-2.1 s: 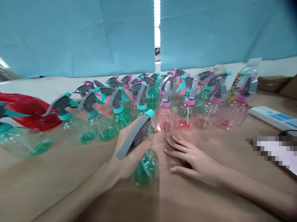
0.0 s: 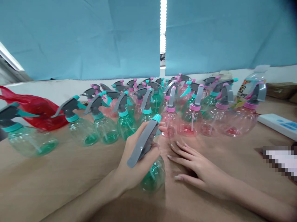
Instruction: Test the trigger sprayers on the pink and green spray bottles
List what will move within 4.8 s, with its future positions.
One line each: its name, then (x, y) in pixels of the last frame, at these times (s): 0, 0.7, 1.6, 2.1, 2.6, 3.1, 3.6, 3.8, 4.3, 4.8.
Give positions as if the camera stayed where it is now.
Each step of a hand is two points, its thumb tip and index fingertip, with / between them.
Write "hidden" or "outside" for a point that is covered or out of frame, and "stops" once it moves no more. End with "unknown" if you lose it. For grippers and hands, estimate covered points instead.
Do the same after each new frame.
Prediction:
left hand: (158, 147)/(166, 132) (153, 146)/(159, 139) (156, 140)/(161, 128) (157, 140)/(161, 126) (157, 140)/(162, 127) (154, 143)/(156, 140) (155, 143)/(161, 133) (156, 142)/(161, 128) (162, 143)/(159, 122) (156, 157)/(147, 133)

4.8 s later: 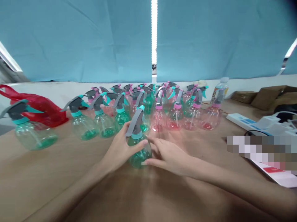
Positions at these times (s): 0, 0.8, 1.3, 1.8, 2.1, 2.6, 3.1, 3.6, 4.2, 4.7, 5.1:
green spray bottle with grey trigger head: (139, 145) (63, 158) (55, 141) (60, 134) (59, 133) (57, 128) stops
green spray bottle with grey trigger head: (82, 121) (82, 121) (82, 121) (81, 129) (82, 129) (66, 149) (85, 179) (130, 155) (140, 143) (139, 143) (137, 144)
left hand: (145, 139)/(139, 123) (67, 155)/(64, 148) (56, 138)/(50, 131) (61, 130)/(56, 123) (58, 132)/(50, 123) (56, 154)/(56, 142) (97, 150)/(101, 135) (137, 136)/(143, 127) (147, 129)/(145, 131) (143, 131)/(147, 127) (143, 130)/(141, 131)
right hand: (144, 164)/(144, 138) (70, 172)/(86, 148) (73, 136)/(86, 117) (71, 133)/(87, 116) (70, 134)/(87, 116) (64, 155)/(77, 134) (83, 191)/(91, 161) (150, 172)/(147, 146) (161, 163)/(157, 144) (161, 161)/(157, 144) (162, 160)/(157, 144)

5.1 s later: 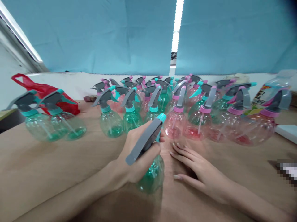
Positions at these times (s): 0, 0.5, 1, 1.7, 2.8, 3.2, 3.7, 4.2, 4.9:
left hand: (159, 144)/(155, 145) (160, 143)/(168, 129) (159, 143)/(167, 130) (160, 143)/(167, 131) (156, 142)/(160, 141) (157, 143)/(165, 135) (159, 140)/(163, 134) (159, 139)/(153, 142) (158, 142)/(153, 141)

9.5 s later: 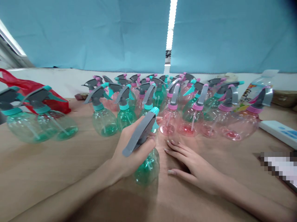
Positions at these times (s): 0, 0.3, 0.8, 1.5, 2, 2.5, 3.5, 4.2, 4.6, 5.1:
green spray bottle with grey trigger head: (145, 157) (145, 158) (146, 159) (147, 161) (148, 159) (144, 159) (73, 130) (80, 122) (79, 119) (79, 119)
green spray bottle with grey trigger head: (103, 116) (103, 116) (103, 116) (103, 116) (103, 116) (103, 116) (103, 116) (103, 120) (104, 120) (91, 165)
left hand: (152, 141)/(158, 131) (156, 142)/(163, 126) unknown
right hand: (170, 174)/(164, 150) (170, 174)/(165, 150) (170, 174)/(165, 150) (170, 173)/(165, 149) (169, 173)/(165, 150) (157, 185)/(154, 156) (88, 131)/(109, 111) (90, 126)/(107, 109) (91, 127)/(107, 110) (85, 171)/(103, 151)

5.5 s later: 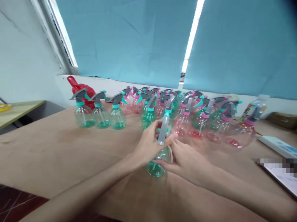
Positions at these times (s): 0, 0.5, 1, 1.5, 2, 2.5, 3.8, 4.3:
green spray bottle with grey trigger head: (158, 152) (177, 150) (178, 142) (178, 140) (179, 139) (177, 140) (177, 141) (178, 140)
left hand: (174, 135)/(170, 125) (182, 135)/(189, 127) (183, 131)/(189, 125) (182, 131)/(185, 130) (184, 129)/(185, 125) (185, 131)/(186, 122) (183, 132)/(186, 123) (183, 133)/(190, 124)
right hand: (157, 159)/(163, 150) (192, 162)/(188, 145) (194, 165)/(189, 147) stops

